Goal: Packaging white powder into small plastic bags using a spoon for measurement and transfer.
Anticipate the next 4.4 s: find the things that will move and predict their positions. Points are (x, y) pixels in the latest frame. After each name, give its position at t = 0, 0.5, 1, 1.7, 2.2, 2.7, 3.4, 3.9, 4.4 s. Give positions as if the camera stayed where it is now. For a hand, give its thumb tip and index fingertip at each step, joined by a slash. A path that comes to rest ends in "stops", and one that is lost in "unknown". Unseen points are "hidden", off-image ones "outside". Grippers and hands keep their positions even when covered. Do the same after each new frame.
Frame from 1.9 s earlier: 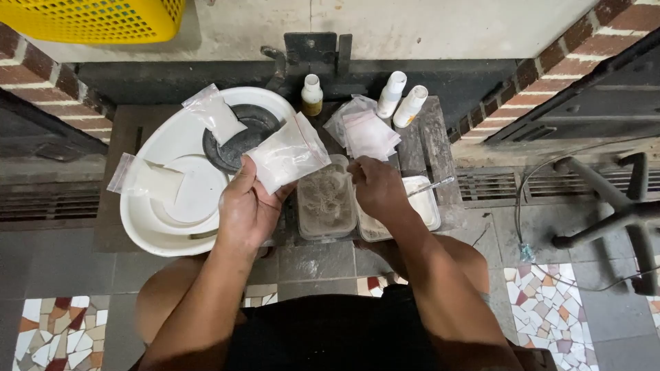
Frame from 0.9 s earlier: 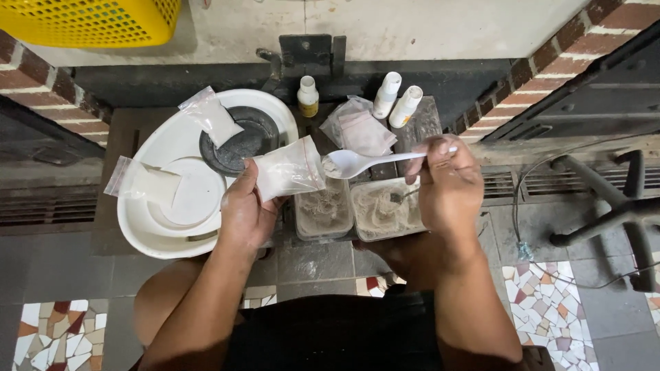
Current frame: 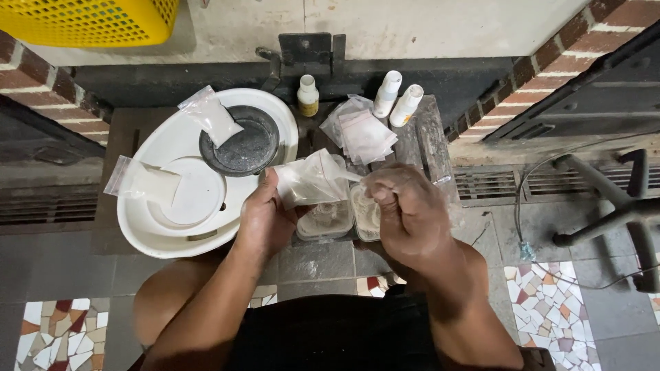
small zip bag of white powder: (310, 179) (305, 176) (262, 152) stops
white plastic spoon: (354, 177) (357, 177) (351, 166) (317, 198) (316, 196) (331, 196) (342, 195) (342, 194) (342, 188)
left hand: (265, 168)/(295, 162) (261, 165)/(291, 159) (220, 151)/(248, 144) stops
right hand: (375, 184)/(365, 187) (393, 182)/(374, 187) (379, 163)/(371, 173) (321, 195)/(321, 197) (324, 190)/(318, 195) (347, 196)/(333, 194) (352, 187)/(349, 190) (349, 189)/(353, 190) (349, 182)/(349, 179)

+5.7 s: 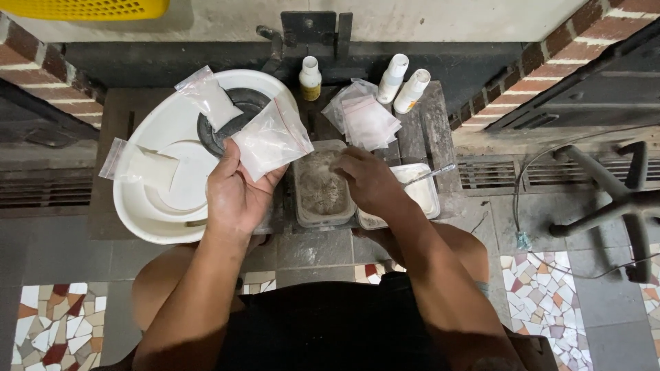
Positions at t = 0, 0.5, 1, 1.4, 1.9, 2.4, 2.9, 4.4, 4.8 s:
small zip bag of white powder: (271, 139) (271, 139) (271, 139) (271, 139) (272, 138) (274, 143) (286, 148) (314, 164) (315, 169)
white plastic spoon: (336, 170) (335, 168) (344, 159) (347, 154) (347, 158) (358, 153) (399, 138) (365, 164) (363, 164)
left hand: (225, 135)/(253, 128) (226, 134)/(252, 128) (225, 134)/(253, 127) (225, 135)/(253, 127) (225, 134)/(252, 127) (227, 134)/(255, 127) (240, 138)/(263, 135) (269, 156)/(292, 149) (273, 157)/(302, 154)
right hand: (337, 167)/(332, 164) (341, 162)/(334, 160) (357, 149)/(354, 148) (361, 145)/(357, 147) (359, 148)/(353, 152) (386, 137)/(376, 142) (452, 128)/(445, 130) (394, 159)/(385, 166) (399, 164)/(384, 167)

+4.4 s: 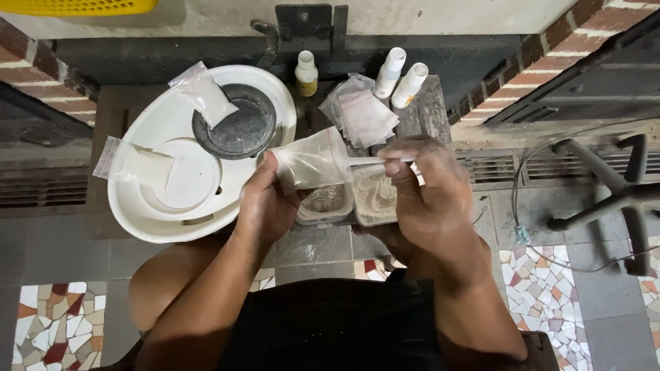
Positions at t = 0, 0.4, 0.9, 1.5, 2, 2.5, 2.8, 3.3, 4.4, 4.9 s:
small zip bag of white powder: (310, 161) (312, 166) (297, 154) (268, 140) (269, 141) (272, 143) (272, 142) (273, 144) (308, 162) (317, 169)
white plastic spoon: (361, 161) (358, 161) (387, 145) (339, 152) (346, 146) (344, 150) (342, 149) (358, 142) (383, 142) (361, 167)
left hand: (264, 153)/(288, 146) (268, 154)/(298, 150) (251, 151)/(288, 145) (219, 136)/(254, 130) (220, 139)/(255, 131) (224, 138)/(258, 131) (224, 139)/(258, 131) (225, 139)/(260, 134) (262, 150)/(296, 151) (274, 154)/(307, 151)
right hand: (390, 155)/(381, 162) (395, 160)/(380, 163) (444, 144)/(432, 148) (354, 149)/(347, 146) (360, 139)/(357, 137) (358, 141)/(354, 140) (355, 144)/(351, 143) (384, 131)/(376, 135) (425, 135)/(414, 138) (386, 169)/(373, 170)

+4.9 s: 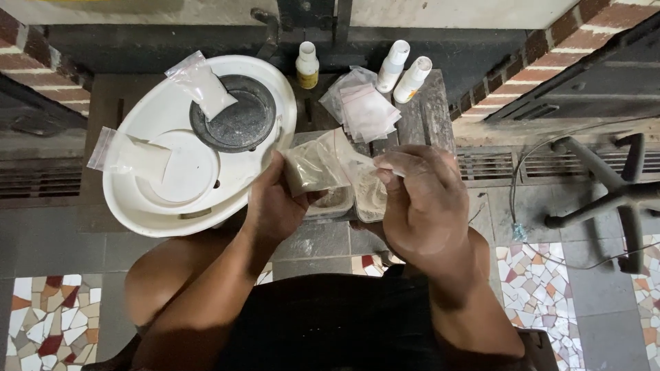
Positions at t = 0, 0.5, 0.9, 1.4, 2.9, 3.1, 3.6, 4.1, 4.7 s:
small zip bag of white powder: (318, 164) (309, 156) (273, 135) (281, 140) (326, 176) (325, 175) (331, 175) (319, 163) (321, 161)
white plastic spoon: (365, 162) (381, 154) (393, 141) (343, 153) hidden hidden hidden hidden hidden
left hand: (274, 148)/(308, 145) (263, 143)/(293, 142) (223, 133)/(255, 122) (227, 132)/(267, 126) (341, 201)/(337, 187) (342, 193)/(344, 181) (332, 177)/(337, 176) (322, 177)/(323, 167) (326, 189)/(319, 176)
right hand: (390, 165)/(377, 165) (424, 155)/(409, 160) (441, 144)/(428, 141) (350, 150)/(368, 123) (342, 165)/(342, 166) (342, 164)/(342, 166) (347, 156)/(348, 153) (340, 175)/(343, 157) (326, 171)/(335, 170)

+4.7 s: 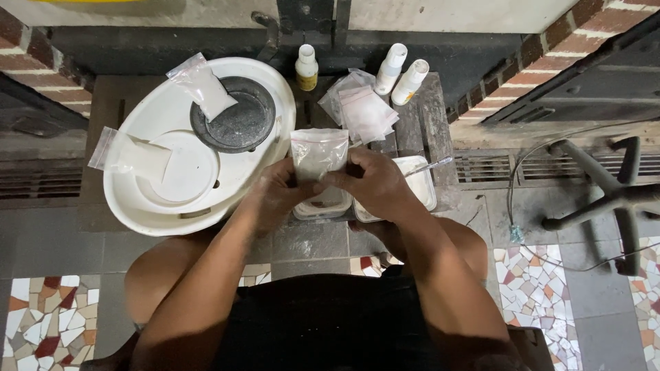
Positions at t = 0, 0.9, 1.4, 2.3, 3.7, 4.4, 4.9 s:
small zip bag of white powder: (320, 161) (321, 151) (328, 156) (333, 173) (322, 158) (314, 153) (296, 140)
left hand: (324, 189)/(318, 176) (337, 190)/(324, 179) (328, 188)/(321, 168) (330, 183)/(330, 164) (289, 149)/(303, 148) (279, 142)/(290, 143) (251, 131)/(273, 129)
right hand: (324, 171)/(334, 170) (324, 186)/(336, 172) (324, 185)/(329, 163) (341, 168)/(347, 139) (354, 144)/(359, 149) (366, 141)/(360, 149) (344, 152)/(367, 134)

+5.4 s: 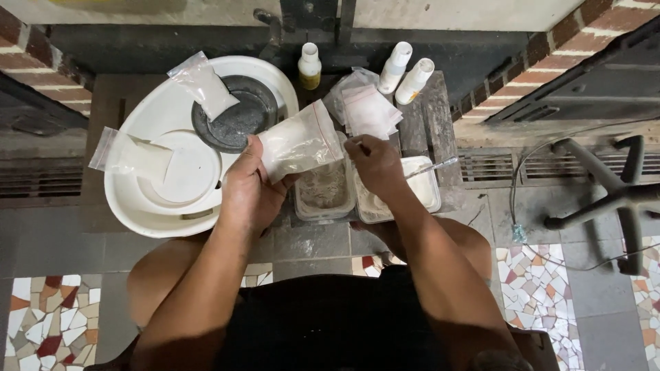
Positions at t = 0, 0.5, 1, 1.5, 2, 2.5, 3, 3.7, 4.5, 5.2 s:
small zip bag of white powder: (299, 142) (294, 140) (292, 140) (289, 146) (291, 150) (296, 153) (307, 159) (312, 159) (281, 139) (282, 141)
white plastic spoon: (348, 145) (343, 149) (347, 146) (375, 140) (397, 138) (392, 139) (382, 150) (373, 156) (401, 134) (336, 148)
left hand: (251, 133)/(278, 132) (245, 132)/(275, 130) (239, 131)/(273, 131) (242, 133)/(271, 133) (247, 131)/(275, 133) (252, 133)/(280, 136) (262, 139)/(289, 137) (265, 144)/(299, 138) (229, 130)/(271, 127) (227, 131)/(268, 131)
right hand: (349, 146)/(348, 151) (350, 143)/(350, 140) (361, 139)/(354, 144) (417, 124)/(403, 131) (460, 120)/(447, 129) (453, 120)/(435, 130) (422, 137)/(404, 147) (419, 156)/(397, 158) (458, 130)/(440, 130) (344, 143)/(343, 139)

